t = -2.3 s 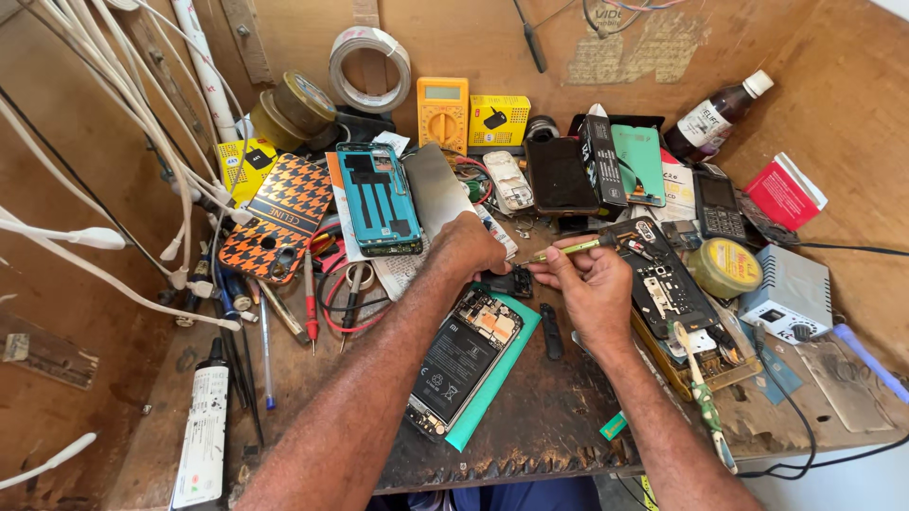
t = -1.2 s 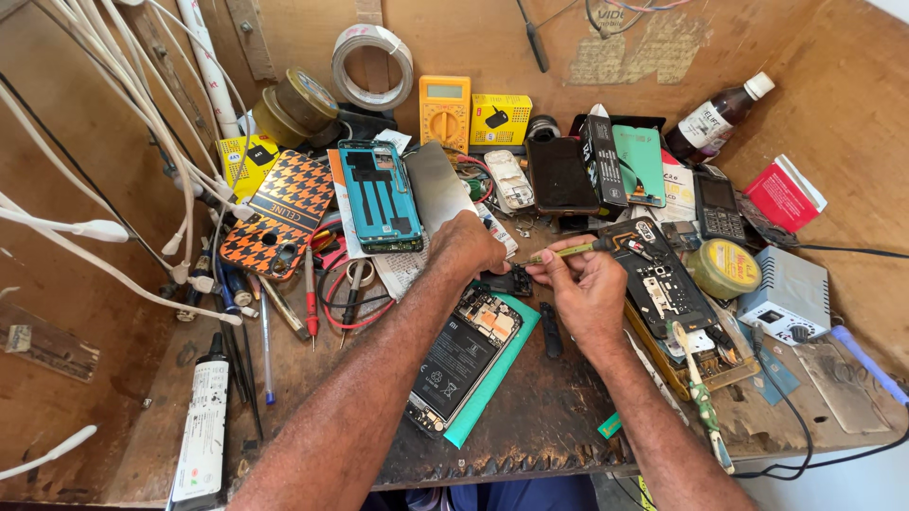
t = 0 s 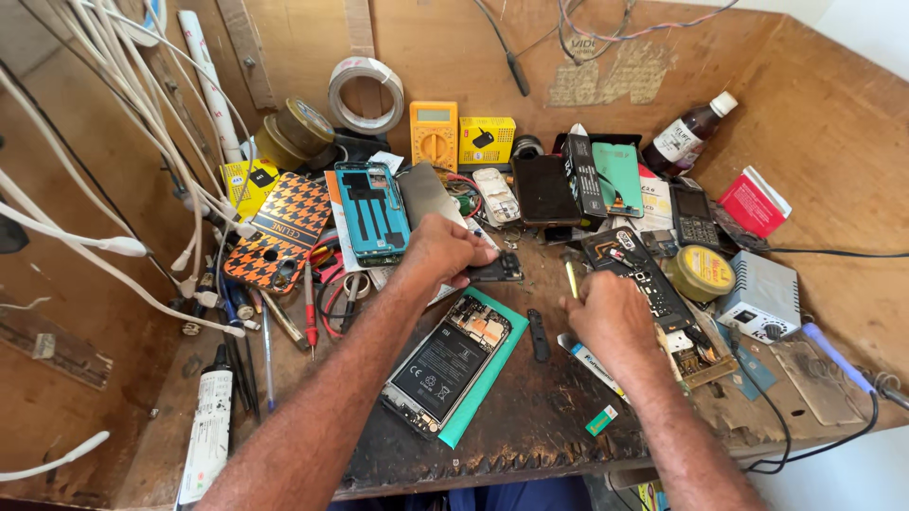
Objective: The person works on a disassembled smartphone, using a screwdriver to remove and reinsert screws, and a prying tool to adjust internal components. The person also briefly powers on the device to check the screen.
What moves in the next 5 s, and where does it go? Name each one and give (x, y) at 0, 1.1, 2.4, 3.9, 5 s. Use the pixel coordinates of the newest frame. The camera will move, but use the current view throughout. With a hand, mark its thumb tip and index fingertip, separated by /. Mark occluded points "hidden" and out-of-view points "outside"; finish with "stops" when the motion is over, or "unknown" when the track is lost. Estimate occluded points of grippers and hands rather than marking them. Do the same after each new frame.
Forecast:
yellow-green precision screwdriver: (572, 281) hidden hidden (551, 281) (551, 281)
black motherboard cover with teal camera panel: (496, 267) (513, 275) (523, 283) (482, 312) (469, 317)
left hand: (491, 255)/(485, 253) (492, 261)/(489, 266) (505, 270)/(500, 278) (425, 325)/(418, 305) (456, 401)/(411, 321)
right hand: (561, 303)/(580, 310) (534, 287)/(528, 286) (543, 275)/(541, 273) (482, 336)/(494, 289) (457, 327)/(468, 295)

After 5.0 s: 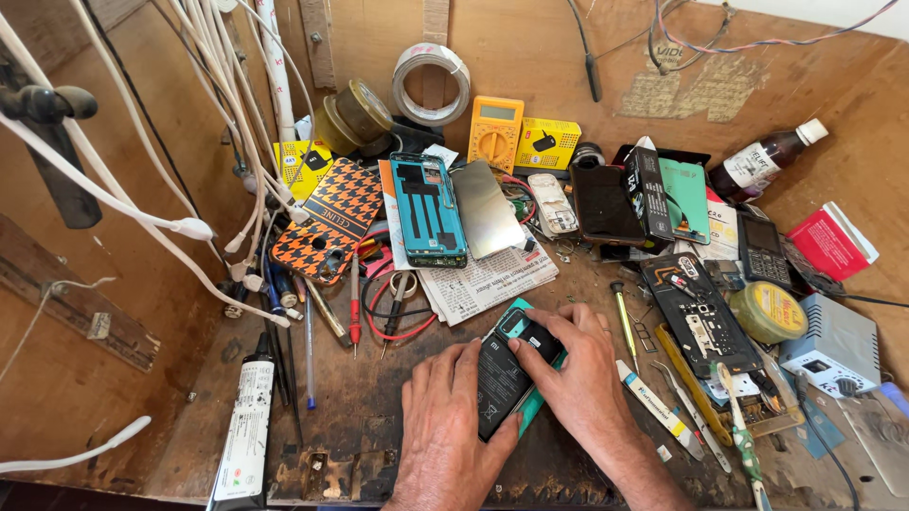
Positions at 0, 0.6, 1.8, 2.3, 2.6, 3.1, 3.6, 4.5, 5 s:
smartphone with exposed battery: (500, 380) (498, 378) (509, 370) (514, 367) (517, 362) (519, 351) (526, 353) (522, 356) (518, 357)
black motherboard cover with teal camera panel: (528, 336) (524, 331) (535, 335) (538, 333) (540, 329) (538, 324) (556, 319) (560, 337) (554, 341)
teal padded pouch: (530, 405) (530, 405) (530, 405) (530, 405) (576, 390) (590, 392) (590, 498) stops
left hand: (511, 426)/(471, 334) (510, 423)/(467, 332) (523, 415)/(476, 322) (531, 427)/(482, 328) (544, 404)/(491, 322) (536, 383)/(492, 303) (549, 394)/(509, 303) (554, 403)/(570, 335) (554, 406)/(563, 339)
right hand: (515, 345)/(530, 313) (510, 353)/(509, 322) (580, 335)/(581, 309) (588, 343)/(588, 324) (591, 343)/(592, 325) (593, 345)/(596, 327) (565, 329)/(567, 310) (574, 316)/(565, 314) (558, 316)/(556, 318)

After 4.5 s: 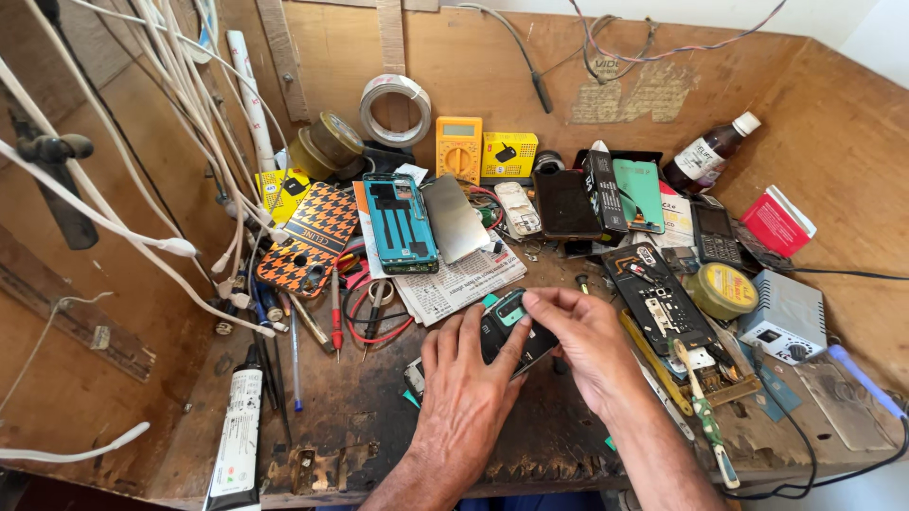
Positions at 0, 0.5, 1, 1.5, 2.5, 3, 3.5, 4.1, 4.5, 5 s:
smartphone with exposed battery: (493, 345) (490, 347) (468, 323) (471, 321) (475, 327) (473, 331) (488, 326) (475, 332) stops
left hand: (517, 380)/(524, 315) (518, 383)/(519, 320) (453, 282)/(488, 296) (437, 282)/(493, 281) (436, 292)/(492, 285) (435, 296)/(488, 285) (446, 284)/(477, 282) (478, 280)/(473, 284) (466, 281)/(463, 288) (465, 284)/(464, 287)
right hand: (532, 301)/(527, 302) (521, 304)/(521, 307) (548, 303)/(530, 309) (487, 358)/(488, 329) (512, 339)/(501, 358) (502, 350)/(495, 357) (515, 353)/(514, 342) (496, 356)/(498, 348) (511, 326)/(501, 320) (500, 320)/(495, 317)

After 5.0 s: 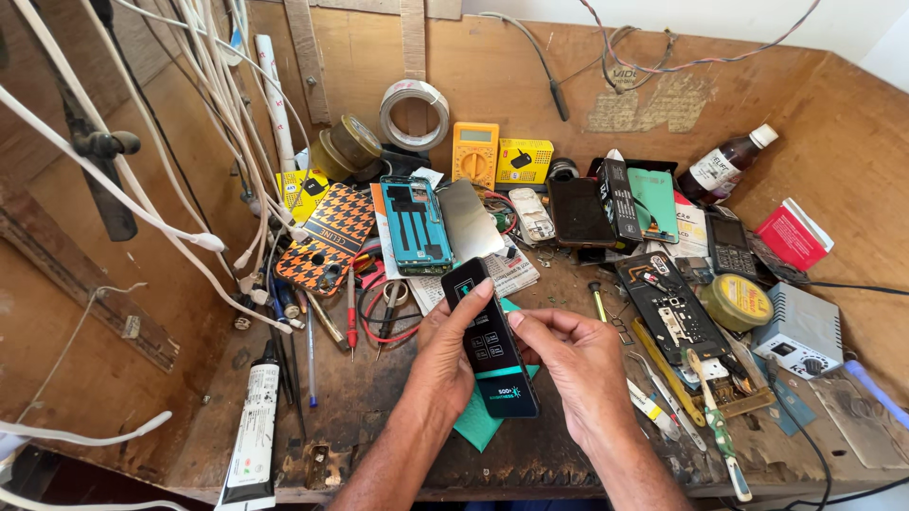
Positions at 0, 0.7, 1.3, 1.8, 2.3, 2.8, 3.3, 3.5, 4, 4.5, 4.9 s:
smartphone with exposed battery: (489, 339) (490, 340) (493, 342) (498, 346) (501, 348) (503, 348) (504, 349) (506, 347) (475, 340) (471, 350) (505, 306)
black motherboard cover with teal camera panel: hidden hidden hidden hidden hidden hidden hidden hidden hidden (440, 295) (487, 252)
left hand: (482, 286)/(480, 289) (485, 289)/(485, 291) (497, 289)/(493, 293) (450, 273)/(481, 285) (433, 278)/(485, 284) (436, 280)/(485, 290) (438, 281)/(486, 290) (460, 288)/(489, 294) (439, 277)/(471, 273) (440, 281)/(482, 270) (446, 246)/(510, 254)
right hand: (516, 323)/(510, 320) (518, 322)/(513, 322) (534, 323)/(521, 323) (540, 331)/(522, 330) (517, 411)/(519, 329) (546, 330)/(519, 337) (547, 333)/(527, 339) (545, 334)/(528, 345) (507, 338)/(493, 341) (521, 357)/(508, 370) (549, 330)/(539, 328)

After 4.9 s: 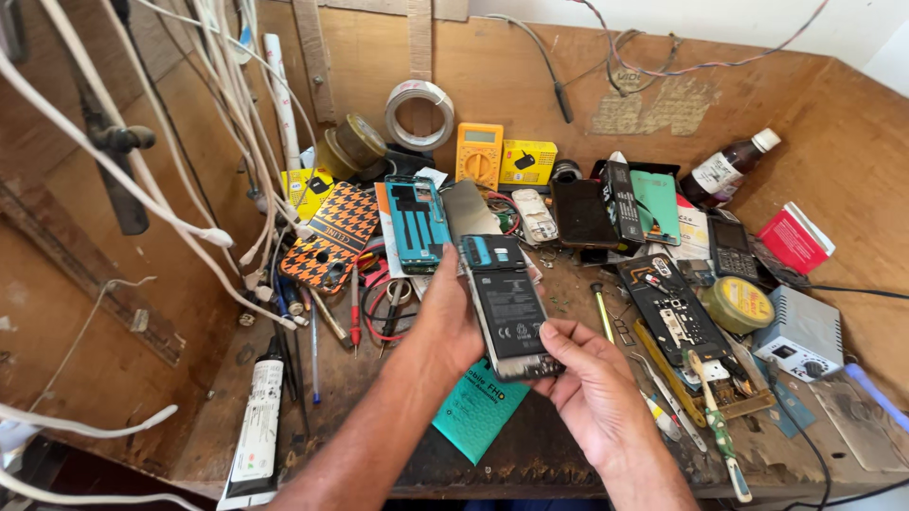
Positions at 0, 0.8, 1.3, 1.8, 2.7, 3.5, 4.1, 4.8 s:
yellow-green precision screwdriver: (604, 315) (604, 315) (604, 315) (604, 315) (602, 298) (567, 272) (563, 272) (548, 273)
smartphone with exposed battery: (508, 307) (489, 374) (499, 370) (489, 340) (493, 341) (487, 333) stops
black motherboard cover with teal camera panel: (491, 253) (520, 334) (522, 333) (519, 314) (524, 316) stops
teal padded pouch: (481, 402) (481, 402) (519, 387) (519, 354) (529, 351) (495, 346) stops
left hand: (450, 246)/(514, 256) (492, 354)/(473, 328) (514, 420)/(466, 324) (493, 383)/(454, 297) (506, 373)/(467, 303) (545, 354)/(521, 304) (539, 365)/(526, 319) (534, 365)/(526, 318)
right hand: (552, 330)/(542, 328) (571, 380)/(574, 364) (543, 391)/(559, 359) (559, 369)/(567, 343) (607, 315)/(623, 296) (550, 287)/(559, 277) (549, 284)/(555, 273) (540, 286)/(546, 271)

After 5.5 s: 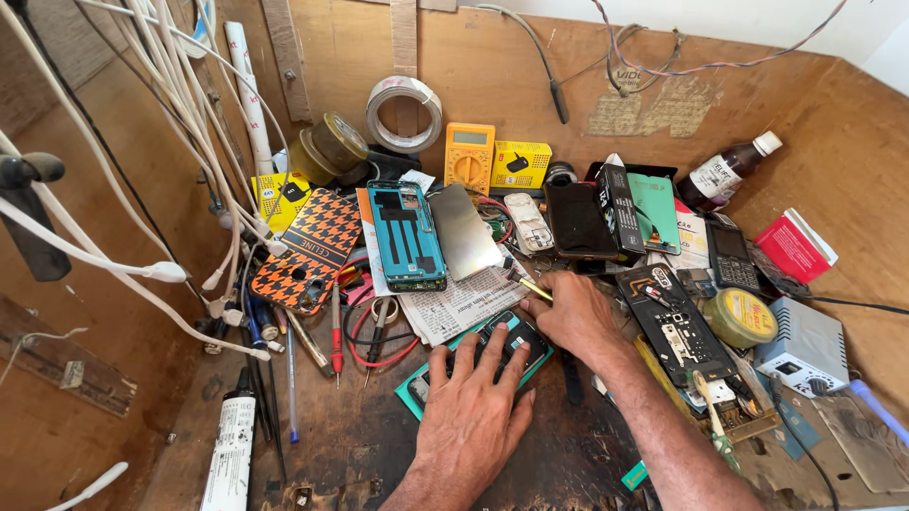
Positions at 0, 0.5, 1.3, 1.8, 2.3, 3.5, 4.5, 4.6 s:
yellow-green precision screwdriver: (535, 288) (541, 300) (529, 309) (551, 297) (575, 288) (565, 309) stops
right hand: (521, 302)/(535, 296) (531, 307)/(533, 305) (527, 321)/(539, 313) (542, 305)/(547, 309) (564, 292)/(563, 281) (562, 307)/(594, 268) (555, 308)/(581, 267) (554, 307)/(578, 268)

